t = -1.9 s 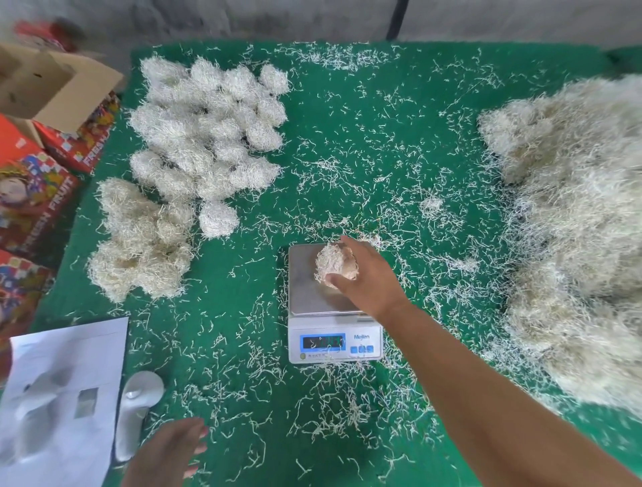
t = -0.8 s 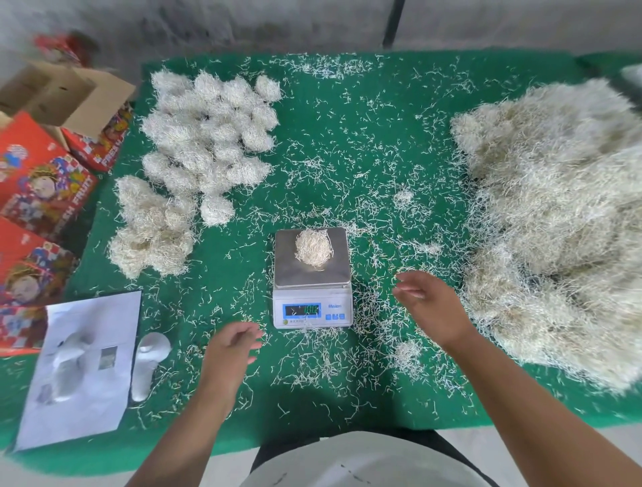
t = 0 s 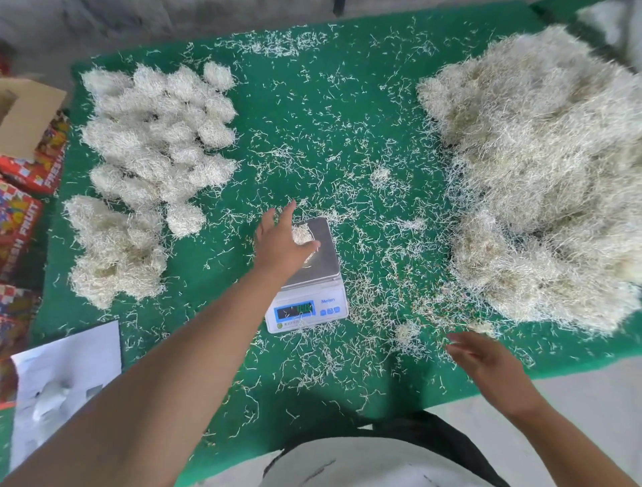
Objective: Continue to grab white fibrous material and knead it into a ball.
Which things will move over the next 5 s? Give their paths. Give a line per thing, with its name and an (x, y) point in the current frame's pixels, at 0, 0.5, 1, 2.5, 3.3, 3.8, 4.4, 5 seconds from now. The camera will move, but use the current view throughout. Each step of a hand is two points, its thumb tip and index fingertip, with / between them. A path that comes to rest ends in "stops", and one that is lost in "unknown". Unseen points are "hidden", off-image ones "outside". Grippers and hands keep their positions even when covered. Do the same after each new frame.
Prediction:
white fiber ball: (301, 239) (305, 270) (293, 328) hidden (370, 361) (403, 299) (395, 285) (389, 274)
left hand: (318, 243)/(292, 203) (302, 283)/(314, 269) (299, 315)/(298, 302) (313, 373)/(313, 336) (375, 358)/(359, 311) (416, 266)/(415, 271) (457, 275)/(428, 266) (376, 235)/(399, 237)
right hand: (450, 353)/(447, 342) (457, 365)/(454, 355) (382, 333)/(375, 319) (453, 387)/(444, 376) (374, 362)/(357, 278) (392, 256)/(381, 291) (418, 247)/(378, 274) (468, 250)/(410, 280)

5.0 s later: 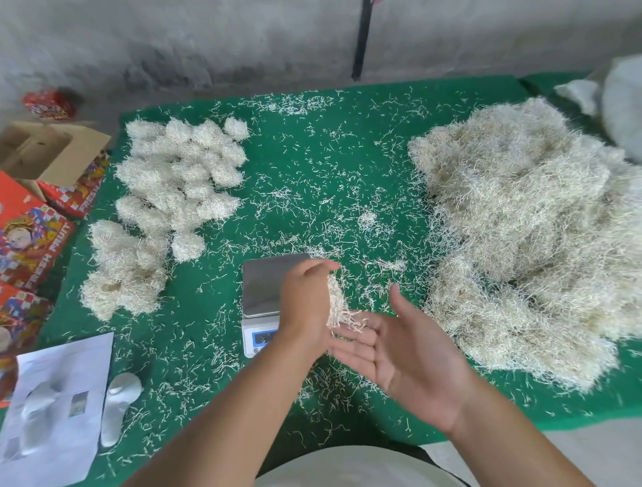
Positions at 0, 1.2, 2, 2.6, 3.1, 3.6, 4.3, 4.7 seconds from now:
white fiber ball: (334, 301) (381, 341) (267, 277) (282, 278) (282, 278) (282, 278) (276, 275) (261, 238)
left hand: (325, 267)/(343, 269) (394, 371)/(378, 303) (277, 283)/(262, 279) (262, 292)/(241, 285) (204, 362)/(205, 362) (190, 425)/(191, 419) (226, 282)/(223, 277) (230, 269)/(227, 264)
right hand: (394, 283)/(352, 308) (388, 316)/(368, 324) (395, 391)/(390, 378) (396, 401)/(393, 389) (380, 369)/(372, 349) (357, 346)/(351, 334) (271, 289)/(277, 260) (255, 247)/(261, 222)

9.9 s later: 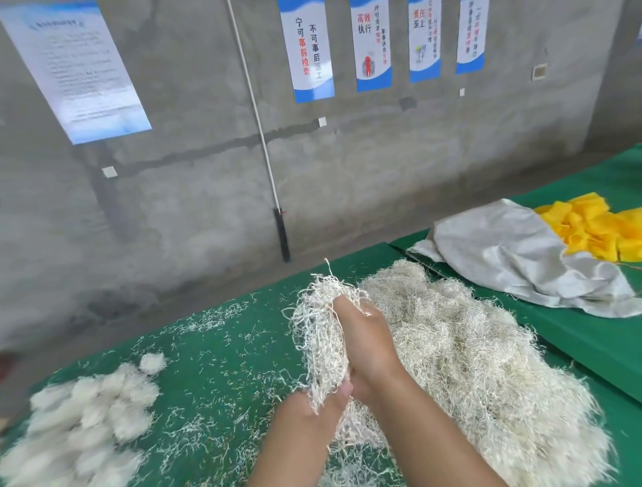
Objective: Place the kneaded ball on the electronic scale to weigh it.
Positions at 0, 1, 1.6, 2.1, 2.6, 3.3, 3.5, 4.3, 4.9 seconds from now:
white fiber ball: (323, 336) (354, 355) (402, 361) (337, 435) (308, 481) outside outside outside outside
left hand: (345, 369)/(321, 400) (350, 410)/(342, 433) (366, 417)/(326, 400) unknown
right hand: (329, 311)/(341, 306) (374, 328)/(369, 339) (411, 335)/(421, 344) (346, 411)/(342, 412) (311, 486)/(297, 476) (349, 447)/(298, 468) (337, 459)/(301, 468) (343, 456)/outside outside/(269, 480)

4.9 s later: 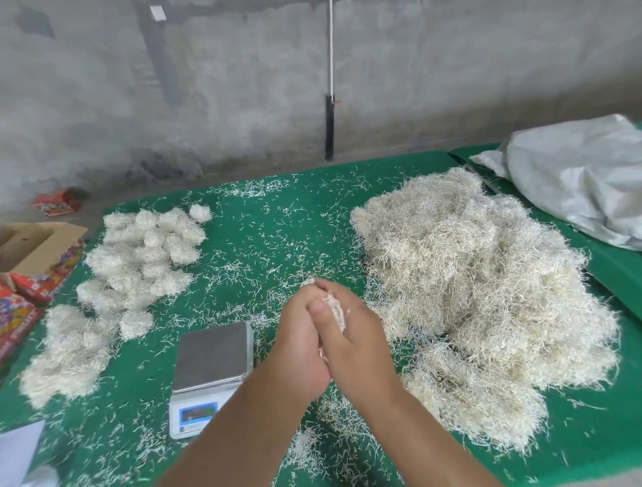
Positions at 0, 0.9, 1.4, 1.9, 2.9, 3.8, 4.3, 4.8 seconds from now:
white fiber ball: (333, 315) (268, 403) (205, 346) stops
pinch of white fiber strands: hidden hidden hidden (302, 444) (302, 444) (274, 373) hidden hidden
left hand: (333, 295)/(342, 303) (252, 399)/(248, 380) outside outside outside outside unknown
right hand: (314, 299)/(313, 278) (246, 399)/(274, 373) (197, 348)/(206, 339) (237, 372)/(255, 358) (293, 467)/(307, 411) (275, 378)/(278, 366) unknown

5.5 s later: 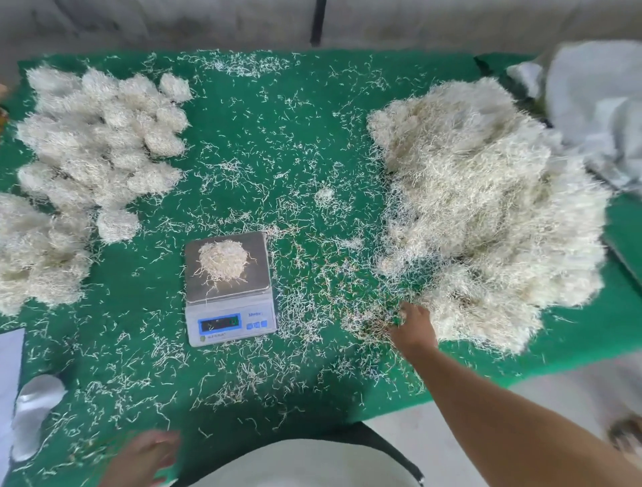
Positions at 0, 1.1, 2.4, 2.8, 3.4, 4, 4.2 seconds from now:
loose white fiber tuft: hidden (380, 334) (348, 329) (236, 385) (217, 228) (216, 254) (216, 254)
left hand: (180, 447)/(180, 443) (396, 344)/(383, 323) (314, 335)/(325, 325) (204, 382)/(204, 363) (211, 251)/(202, 217) (177, 273)/(169, 262) (156, 292)/(162, 287)
right hand: (400, 334)/(407, 300) (393, 352)/(393, 314) (414, 301)/(416, 299) (414, 298)/(435, 298) (397, 385)/(409, 374) (373, 400)/(383, 386) (353, 385)/(363, 370)

